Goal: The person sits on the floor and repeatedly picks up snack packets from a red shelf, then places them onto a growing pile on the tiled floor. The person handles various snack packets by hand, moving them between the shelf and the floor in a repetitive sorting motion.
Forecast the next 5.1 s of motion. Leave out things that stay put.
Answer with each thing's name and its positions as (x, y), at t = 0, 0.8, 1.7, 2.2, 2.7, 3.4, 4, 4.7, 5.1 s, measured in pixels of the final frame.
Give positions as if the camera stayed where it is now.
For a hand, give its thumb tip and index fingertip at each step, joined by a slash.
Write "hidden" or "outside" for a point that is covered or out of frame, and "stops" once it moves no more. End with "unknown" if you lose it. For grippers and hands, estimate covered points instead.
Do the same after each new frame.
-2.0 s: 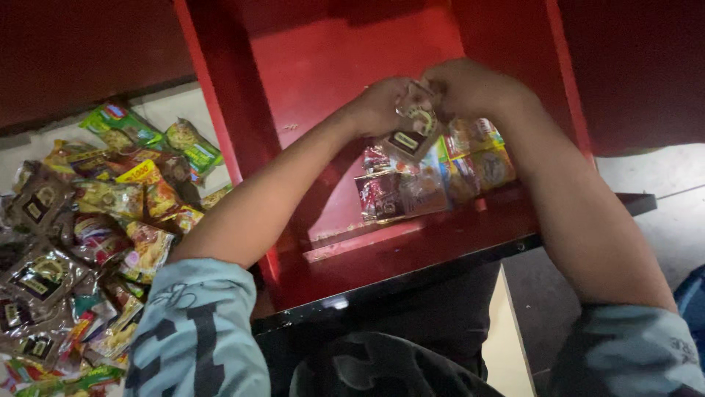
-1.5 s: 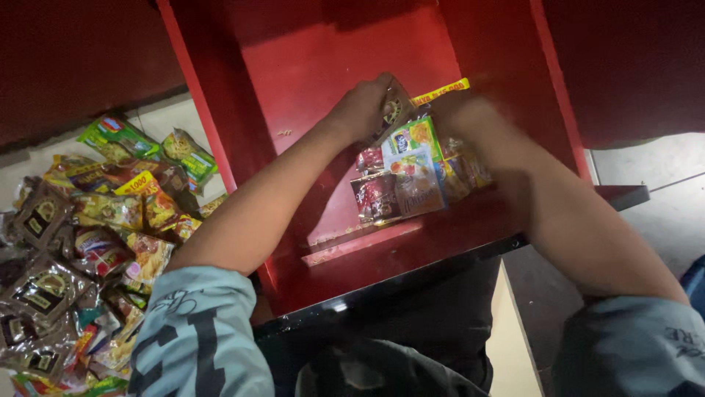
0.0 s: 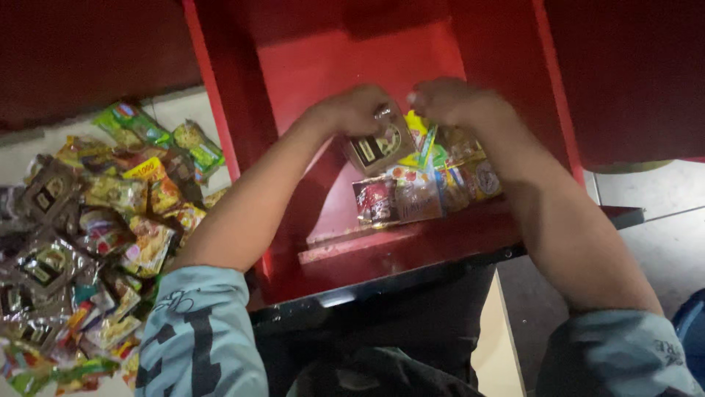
brown square packet: (380, 141) (83, 274) outside (0, 338) (7, 331) stops
yellow Royco sachet: (419, 127) (69, 220) (48, 300) (39, 296) stops
left hand: (385, 137)/(398, 121) (67, 269)/(53, 258) outside (39, 304)/(3, 296) (57, 279)/outside (333, 111)/(323, 34) (398, 155)/(400, 128) (383, 136)/(386, 125) (364, 170)/(378, 147)
right hand: (407, 102)/(419, 107) (126, 251)/(76, 194) (103, 317)/(61, 284) (92, 329)/(49, 287) (92, 346)/(25, 293) (407, 123)/(410, 51) (399, 153)/(394, 130) (438, 142)/(437, 130) (423, 129)/(430, 129)

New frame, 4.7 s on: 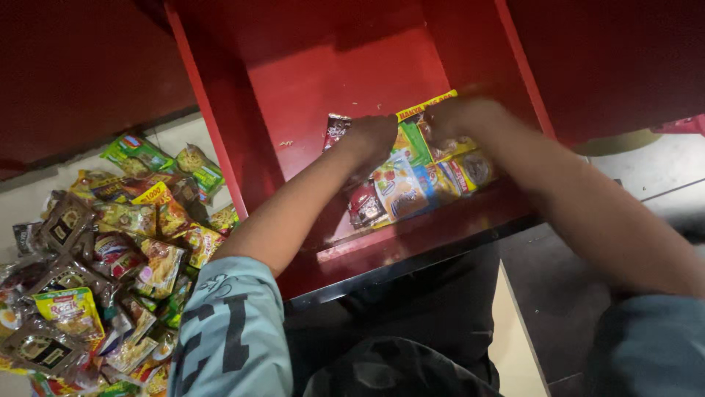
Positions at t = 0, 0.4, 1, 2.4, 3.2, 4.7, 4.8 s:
dark red Sedaap pouch: (434, 124) (442, 134) (442, 134) (405, 76) (394, 77) (378, 106) (367, 114)
left hand: (381, 142)/(385, 131) (365, 176)/(378, 153) (361, 166)/(376, 142) (403, 72)/(403, 80) (407, 94)/(403, 80) (380, 124)/(376, 113) (367, 133)/(361, 124)
right hand: (438, 145)/(437, 133) (423, 133)/(431, 132) (429, 118)/(436, 106) (417, 41)/outside (406, 43)/(405, 37) (378, 83)/(387, 23) (379, 81)/(386, 23)

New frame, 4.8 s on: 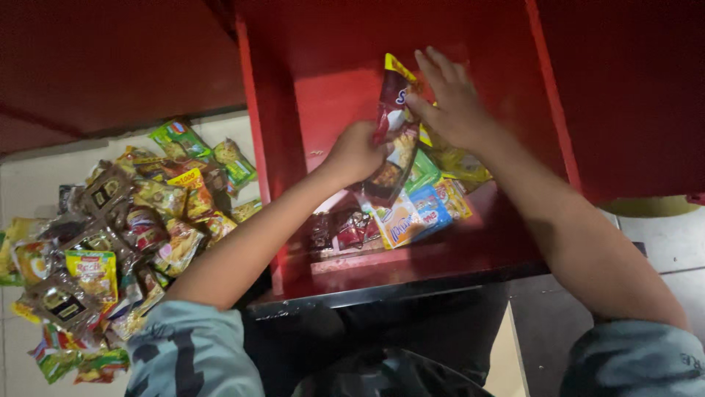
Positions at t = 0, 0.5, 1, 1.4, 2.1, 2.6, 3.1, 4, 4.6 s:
dark red Sedaap pouch: (394, 130) (291, 151) (119, 259) (57, 324) (81, 288) (73, 284) stops
left hand: (391, 148)/(386, 139) (290, 178)/(294, 166) (126, 281)/(125, 268) (61, 336)/(61, 330) (65, 301)/(33, 288) (101, 296)/(45, 286) (92, 292)/(38, 282) (118, 285)/(67, 271) (118, 251)/(40, 229)
right hand: (409, 102)/(421, 52) (413, 88)/(432, 32) (156, 317)/(144, 245) (96, 346)/(79, 293) (116, 297)/(104, 270) (118, 292)/(102, 274) (122, 289)/(98, 268) (125, 285)/(102, 263) (79, 308)/(46, 271)

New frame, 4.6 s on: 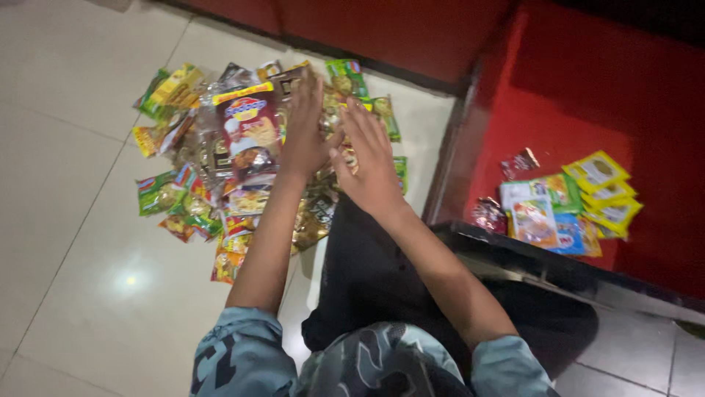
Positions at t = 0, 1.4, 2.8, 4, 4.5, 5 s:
green Marimas sachets with lime packet: (560, 192) (574, 188) (582, 183) (595, 136) (457, 127) (263, 151)
left hand: (345, 129)/(319, 78) (564, 201)/(575, 170) (584, 180)/(581, 164) (582, 144)/(600, 126) (457, 141)/(455, 114) (267, 156)/(253, 136)
right hand: (337, 155)/(345, 112) (598, 171)/(615, 150) (609, 166)/(629, 148) (653, 122)/(674, 103) (483, 131)/(509, 83) (304, 169)/(309, 122)

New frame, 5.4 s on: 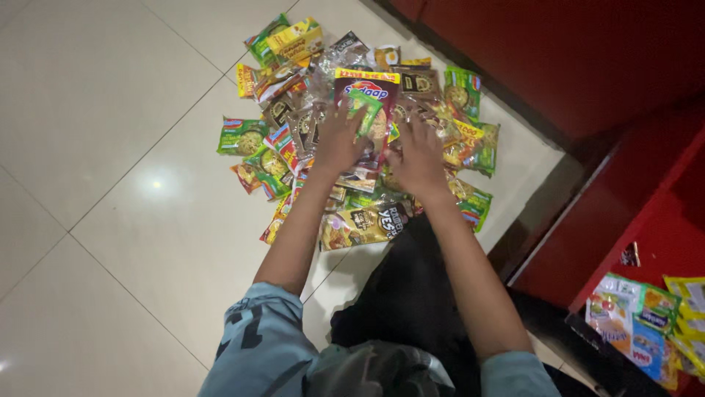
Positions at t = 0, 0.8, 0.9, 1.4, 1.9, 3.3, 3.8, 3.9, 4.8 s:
green Marimas sachets with lime packet: (361, 116) (347, 99) stops
green Marimas sachets: (657, 309) (657, 309) (657, 309) (657, 309) (657, 309) (634, 272) (663, 266) (674, 262) (695, 222)
left hand: (368, 140)/(365, 103) (373, 149)/(375, 99) (391, 140)/(395, 88) (567, 166)/(622, 112) (648, 230)/outside (621, 239)/(646, 224) (623, 240)/(643, 223) (609, 236)/(631, 221) (652, 220)/(689, 174)
right hand: (384, 155)/(400, 114) (379, 150)/(393, 107) (393, 146)/(405, 102) (567, 190)/(627, 134) (676, 280)/(703, 249) (651, 278)/(648, 266) (680, 271)/(683, 260) (691, 268)/(695, 261) outside

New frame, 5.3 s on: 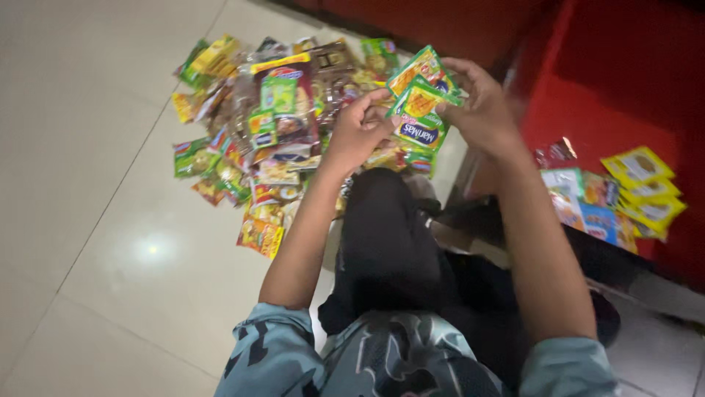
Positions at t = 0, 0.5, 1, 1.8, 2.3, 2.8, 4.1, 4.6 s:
green Marimas sachets: (422, 101) (324, 117) (293, 104) (301, 101) stops
left hand: (397, 122)/(390, 97) (292, 119)/(285, 106) (290, 127)/(275, 103) (289, 120)/(278, 101) (288, 117)/(277, 97) (348, 98)/(339, 59) (599, 152)/(599, 143) (563, 162)/(576, 152)
right hand: (436, 109)/(442, 64) (350, 115)/(352, 93) (301, 121)/(308, 95) (294, 119)/(299, 92) (295, 122)/(303, 89) (342, 110)/(351, 68) (603, 186)/(603, 176) (596, 201)/(599, 191)

